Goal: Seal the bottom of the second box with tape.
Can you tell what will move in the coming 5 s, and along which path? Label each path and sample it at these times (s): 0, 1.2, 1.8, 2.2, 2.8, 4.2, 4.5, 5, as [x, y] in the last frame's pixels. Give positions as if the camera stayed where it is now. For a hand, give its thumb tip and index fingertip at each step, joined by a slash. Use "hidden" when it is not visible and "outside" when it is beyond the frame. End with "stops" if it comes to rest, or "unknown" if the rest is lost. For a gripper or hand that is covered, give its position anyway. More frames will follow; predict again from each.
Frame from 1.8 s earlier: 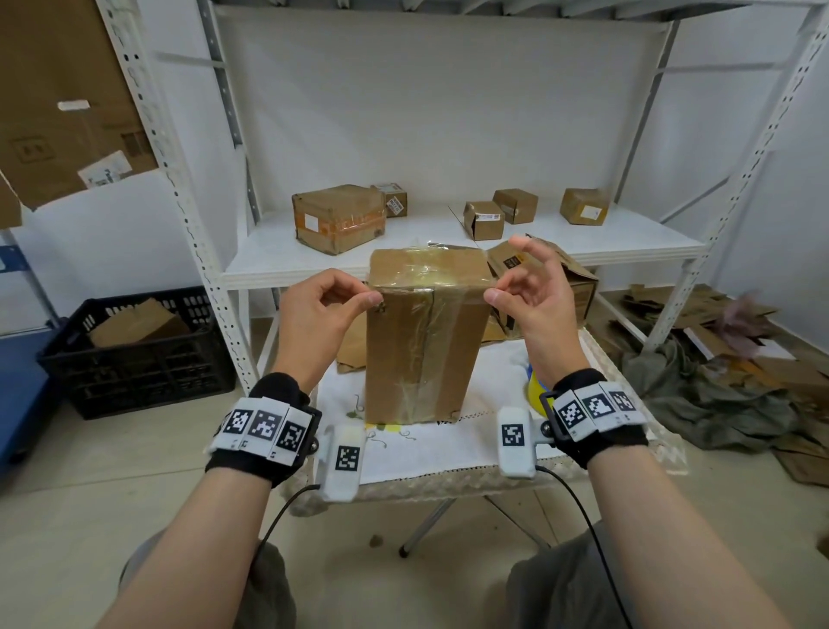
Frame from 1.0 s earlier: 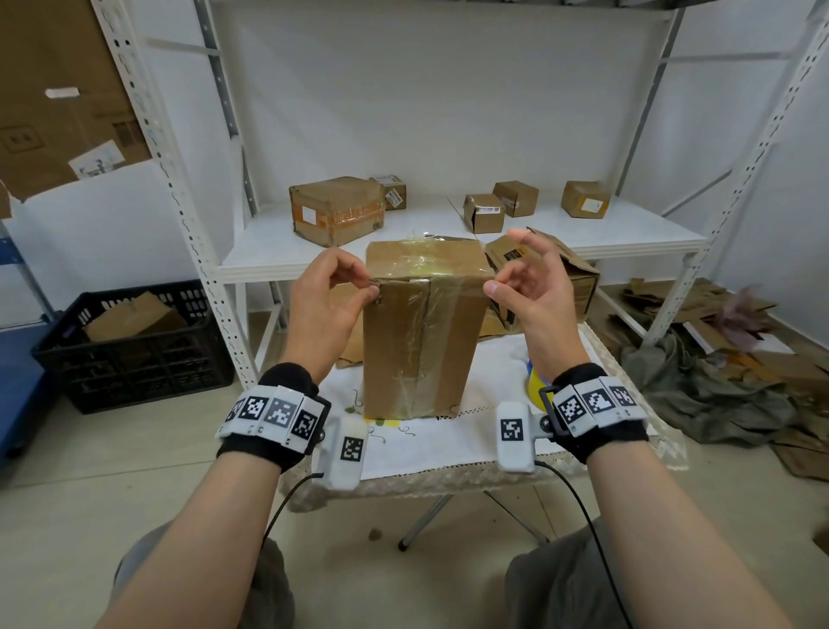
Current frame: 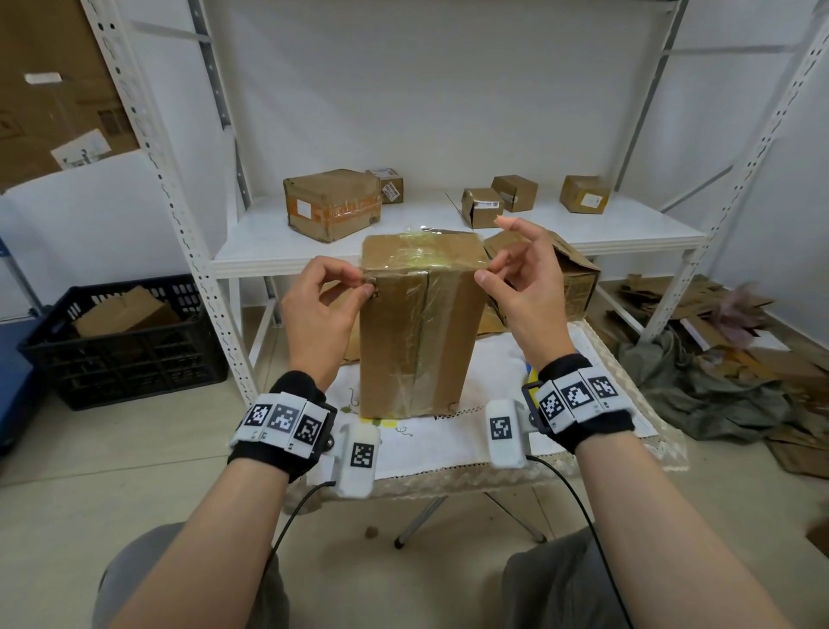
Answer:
left hand: [369, 289]/[359, 277] [370, 267]/[363, 266] [376, 263]/[368, 266] [378, 259]/[365, 266] [383, 267]/[392, 262] [382, 268]/[382, 258] [373, 261]/[373, 264] [388, 258]/[381, 242]
right hand: [479, 273]/[501, 222] [479, 263]/[492, 232] [477, 267]/[490, 224] [478, 267]/[484, 227] [477, 269]/[490, 247] [482, 265]/[489, 240] [466, 262]/[484, 242] [487, 272]/[504, 231]

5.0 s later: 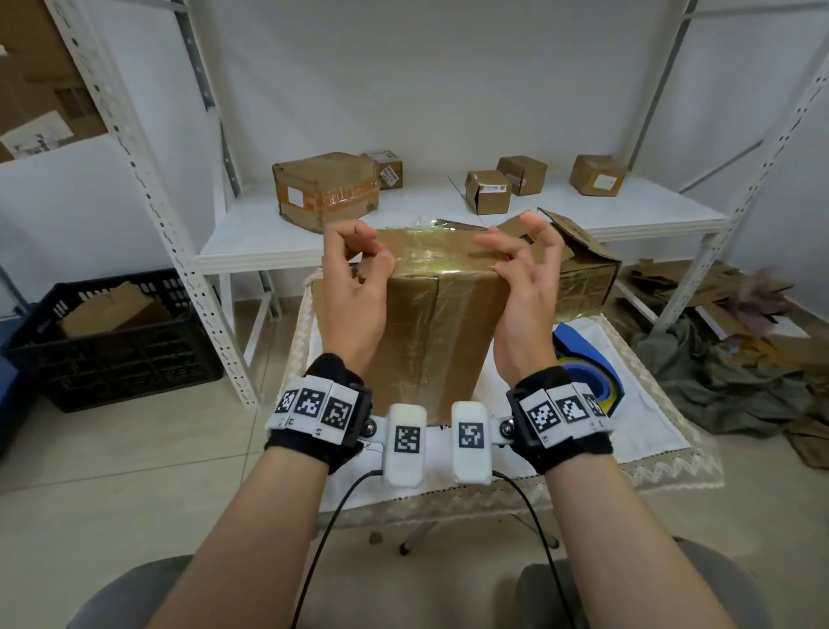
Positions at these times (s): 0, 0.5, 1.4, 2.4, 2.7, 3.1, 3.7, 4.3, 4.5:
tall taped cardboard box: [427, 327] [433, 330] [403, 324] [409, 318] [408, 298] [424, 327] [445, 336] stops
left hand: [385, 258]/[376, 238] [393, 261]/[422, 261] [426, 278]/[403, 254] [299, 309]/[310, 319] [306, 341]/[318, 358] [364, 388]/[369, 417] [398, 202]/[392, 180] [491, 282]/[478, 249] [493, 279]/[478, 249]
right hand: [501, 271]/[522, 223] [501, 259]/[481, 244] [460, 362]/[457, 361] [516, 270]/[546, 276] [527, 266]/[546, 236] [492, 238]/[505, 204] [527, 265]/[530, 238] [597, 376]/[621, 348] [590, 392]/[610, 373]

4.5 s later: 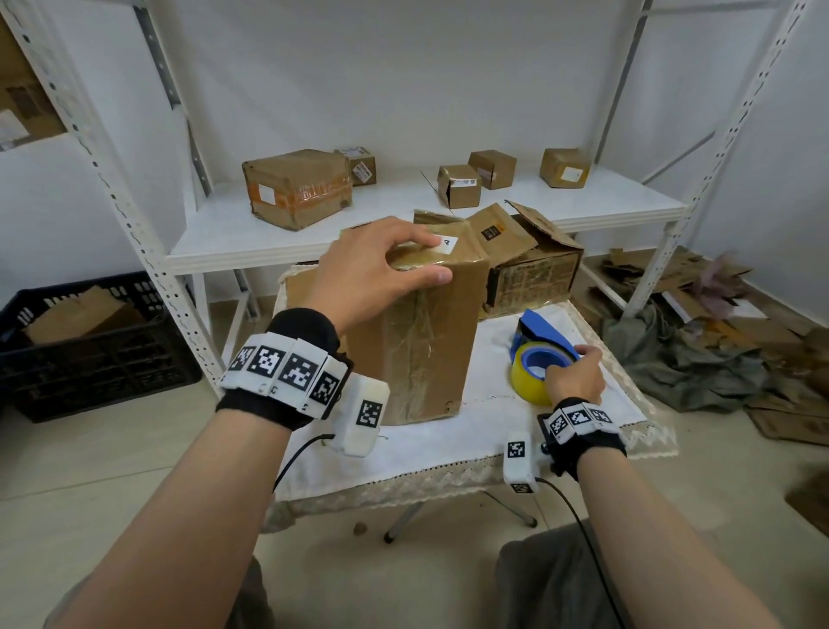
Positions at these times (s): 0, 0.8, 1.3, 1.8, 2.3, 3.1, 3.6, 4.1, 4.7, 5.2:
blue tape dispenser with yellow roll: [541, 359] [564, 297] [547, 337] [500, 380] [476, 387] [422, 422] [426, 410] [459, 430] [462, 422] [491, 400]
strip of clear tape: hidden hidden hidden hidden hidden [373, 400] [361, 389] [341, 368] [404, 365] [474, 389]
left hand: [451, 266]/[439, 239] [466, 271]/[443, 231] [444, 294]/[446, 331] [424, 389]/[416, 393] [421, 402]/[424, 404] [359, 389]/[355, 399] [342, 377]/[339, 382] [279, 307]/[267, 309] [383, 326]/[369, 322] [484, 365]/[475, 367]
right hand: [556, 374]/[574, 355] [563, 322]/[600, 289] [563, 348]/[591, 300] [511, 377]/[535, 337] [482, 390]/[508, 348] [422, 450]/[441, 372] [431, 440]/[445, 369] [450, 464]/[475, 395] [452, 450]/[484, 390] [479, 417]/[526, 373]

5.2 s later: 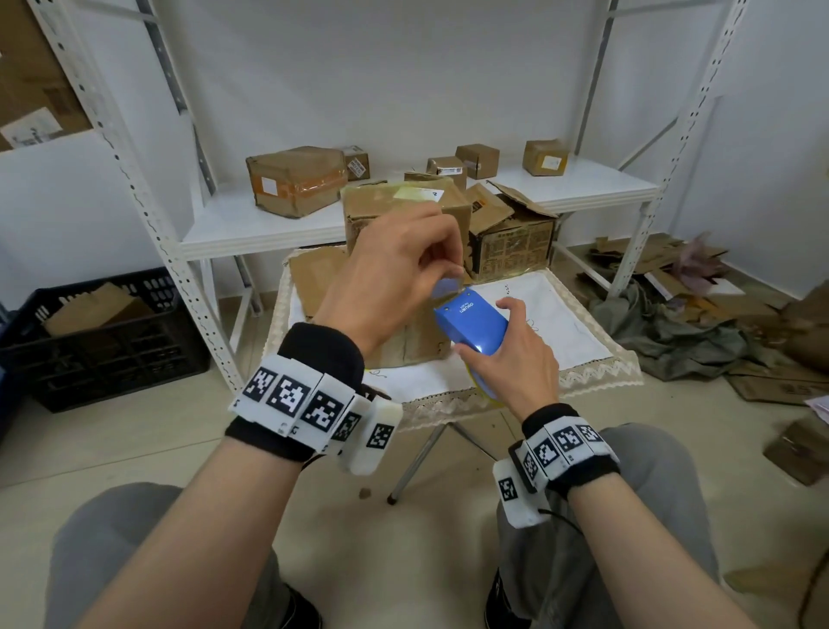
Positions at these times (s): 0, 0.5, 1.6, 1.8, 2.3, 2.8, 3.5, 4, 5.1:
blue tape dispenser with yellow roll: [471, 328] [514, 325] [503, 328] stops
strip of clear tape: [448, 285] [450, 283] [432, 258] [434, 258] [414, 225] [410, 214] [409, 213] [408, 214] [402, 212]
left hand: [455, 267]/[447, 265] [458, 236]/[448, 231] [427, 192]/[414, 186] [411, 190]/[398, 188] [348, 216]/[332, 203] [348, 215]/[323, 196] [367, 220]/[339, 196] [367, 224]/[347, 191] [367, 224]/[349, 189]
right hand: [462, 343]/[501, 306] [507, 323]/[548, 312] [482, 310]/[469, 289] [474, 311]/[479, 277] [487, 231]/[516, 193] [484, 215]/[513, 172] [468, 215]/[500, 170] [463, 213]/[496, 166] [451, 205]/[477, 139]

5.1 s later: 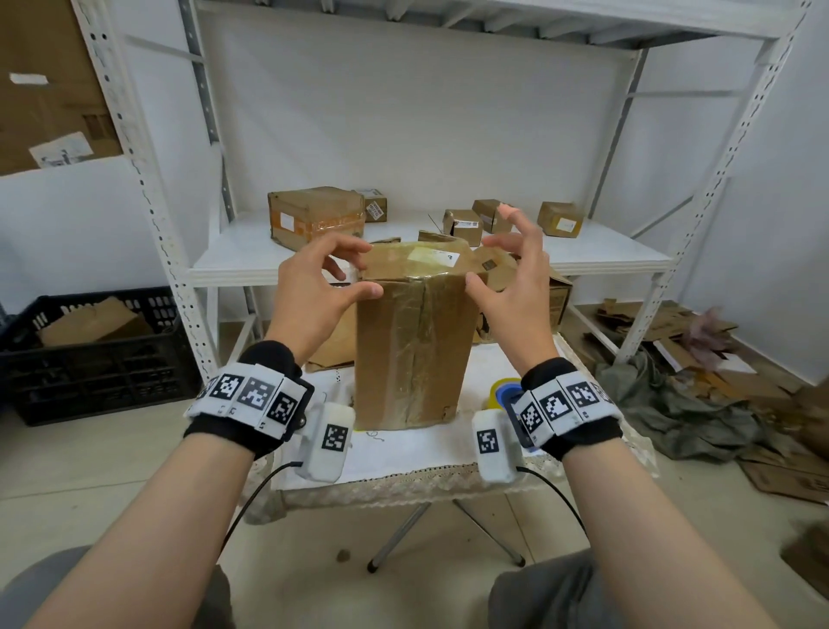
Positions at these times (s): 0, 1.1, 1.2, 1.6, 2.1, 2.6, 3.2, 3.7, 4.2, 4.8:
strip of clear tape: [420, 276] [407, 275] [403, 275] [419, 280] [446, 275] [471, 279] [472, 280] [463, 277] [438, 280] [406, 283]
left hand: [382, 285]/[368, 248] [385, 258]/[375, 244] [387, 258]/[386, 249] [434, 281]/[429, 259] [427, 283]/[454, 269] [489, 286]/[485, 270] [497, 281]/[495, 258] [478, 279]/[468, 242] [409, 286]/[428, 259] [379, 273]/[373, 274]
right hand: [471, 275]/[504, 213] [434, 263]/[424, 223] [422, 274]/[419, 238] [436, 280]/[445, 240] [495, 270]/[512, 254] [505, 277]/[517, 259] [511, 274]/[528, 266] [505, 277]/[508, 236] [424, 269]/[417, 234] [437, 276]/[433, 252]

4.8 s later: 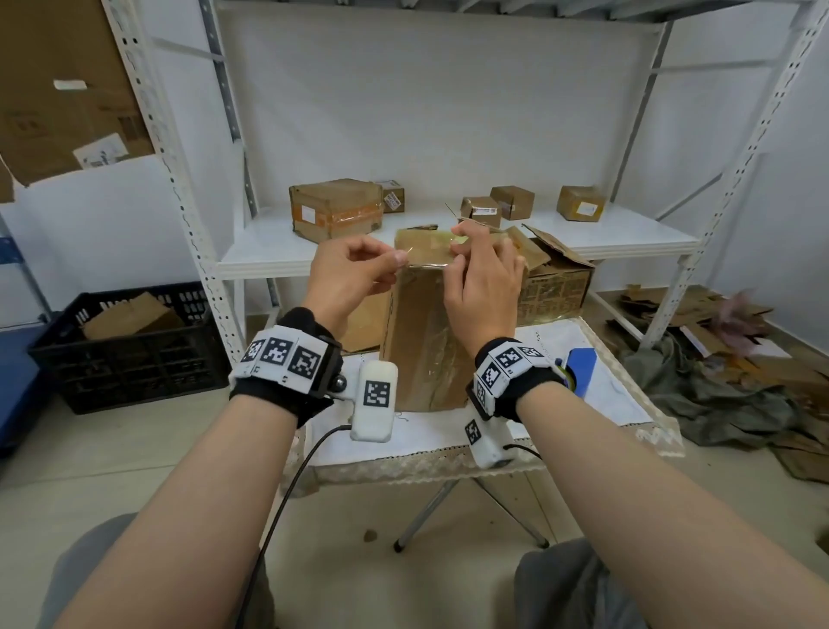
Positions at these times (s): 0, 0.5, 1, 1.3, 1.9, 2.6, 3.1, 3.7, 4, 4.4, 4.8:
tall taped cardboard box: [438, 322] [439, 322] [438, 321] [437, 320] [432, 321] [435, 322] [435, 321] [398, 307] [366, 298] [365, 298] [368, 291]
left hand: [403, 255]/[396, 256] [413, 258]/[408, 258] [399, 260]/[395, 246] [405, 259]/[416, 248] [419, 264]/[415, 258] [417, 258]/[414, 259] [397, 258]/[411, 258] [353, 263]/[333, 253] [291, 267]/[275, 266] [292, 264]/[277, 265] [302, 261]/[286, 262]
right hand: [459, 257]/[454, 233] [460, 260]/[455, 236] [455, 258]/[452, 237] [448, 260]/[452, 239] [445, 261]/[449, 242] [457, 257]/[454, 245] [464, 258]/[458, 245] [483, 352]/[470, 368] [461, 337]/[442, 347] [429, 375]/[438, 368] [446, 355]/[454, 357]

